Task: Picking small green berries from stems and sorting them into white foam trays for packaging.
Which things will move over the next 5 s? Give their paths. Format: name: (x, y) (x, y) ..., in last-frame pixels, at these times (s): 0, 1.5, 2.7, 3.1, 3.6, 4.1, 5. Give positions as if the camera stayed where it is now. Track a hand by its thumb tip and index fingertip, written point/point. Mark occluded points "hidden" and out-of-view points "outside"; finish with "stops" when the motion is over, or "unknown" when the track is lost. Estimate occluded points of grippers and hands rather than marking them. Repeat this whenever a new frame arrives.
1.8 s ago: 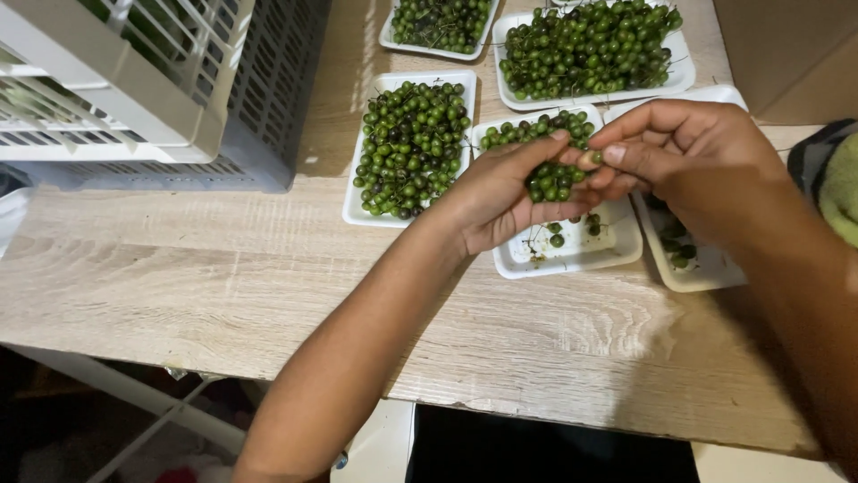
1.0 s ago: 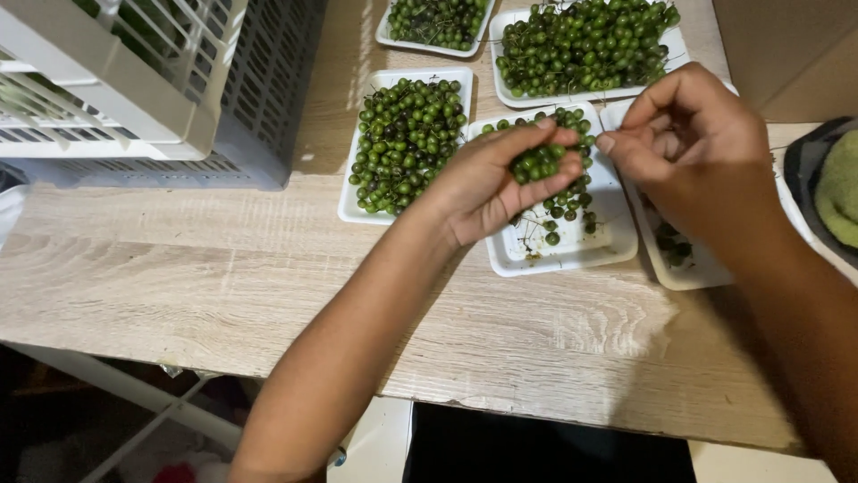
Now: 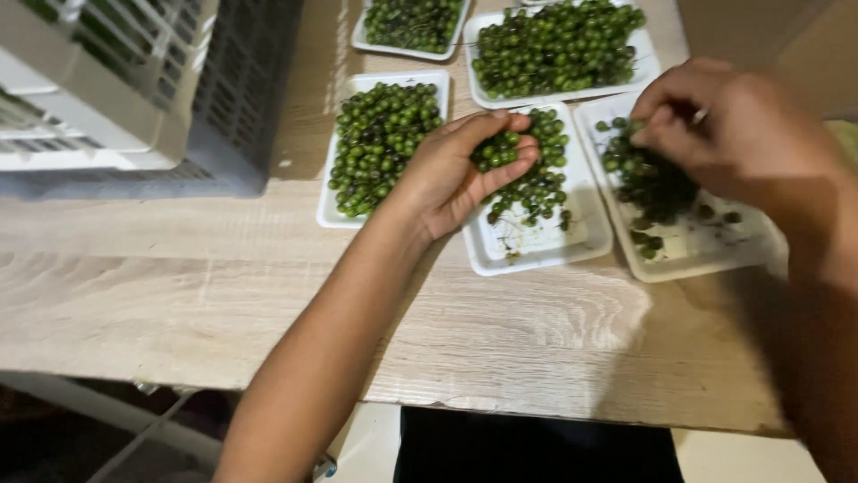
right hand: (642, 134)/(635, 127) (575, 199)/(566, 204) (542, 206)/(527, 203) (555, 253)/(490, 196) (518, 243)/(508, 223) (534, 217)/(524, 220) (640, 144)/(640, 137)

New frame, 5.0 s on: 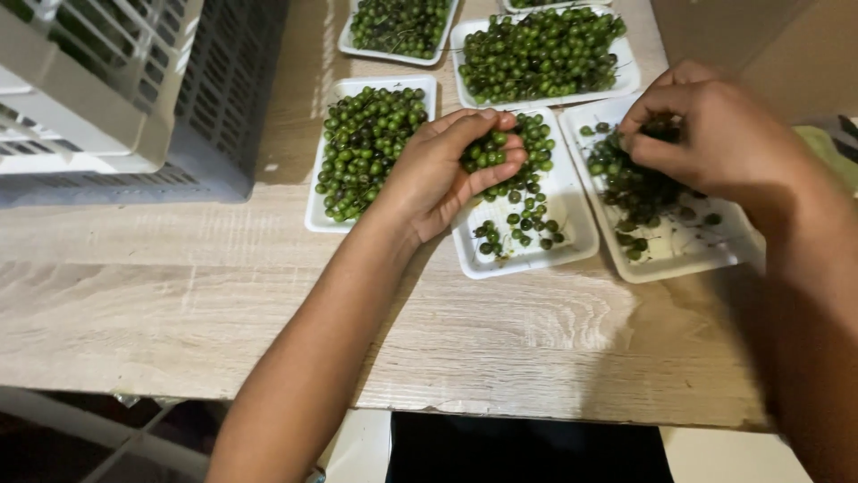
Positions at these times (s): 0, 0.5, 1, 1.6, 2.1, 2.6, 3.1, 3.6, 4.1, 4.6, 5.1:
handful of green berries: (484, 150) (481, 150) (480, 149) (478, 148) (479, 149) (480, 150) (506, 175) (483, 146) stops
small green berry: hidden hidden hidden hidden (515, 235) (523, 185) hidden hidden hidden hidden hidden
left hand: (494, 115)/(513, 122) (491, 116)/(510, 123) (488, 115)/(508, 120) (486, 115)/(505, 116) (488, 116)/(506, 119) (472, 100)/(510, 124) (517, 145)/(534, 154) (491, 121)/(502, 112) (497, 123)/(508, 115) stops
right hand: (625, 149)/(625, 141) (660, 141)/(653, 130) (645, 113)/(665, 135) (511, 236)/(497, 234) (516, 257)/(503, 238) (531, 197)/(535, 190) (540, 155)/(542, 153) (535, 227)/(531, 232) (524, 255)/(518, 234) (553, 185)/(547, 190) (538, 208)/(521, 210)

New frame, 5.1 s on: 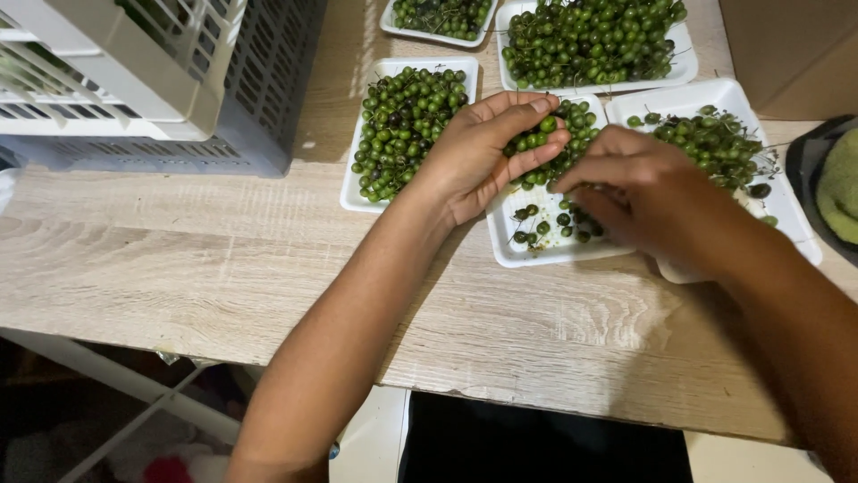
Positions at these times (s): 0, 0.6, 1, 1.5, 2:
right hand: (580, 198)/(561, 199) (582, 208)/(562, 201) (580, 214)/(576, 217) (598, 196)/(605, 203) (600, 179)/(591, 189)

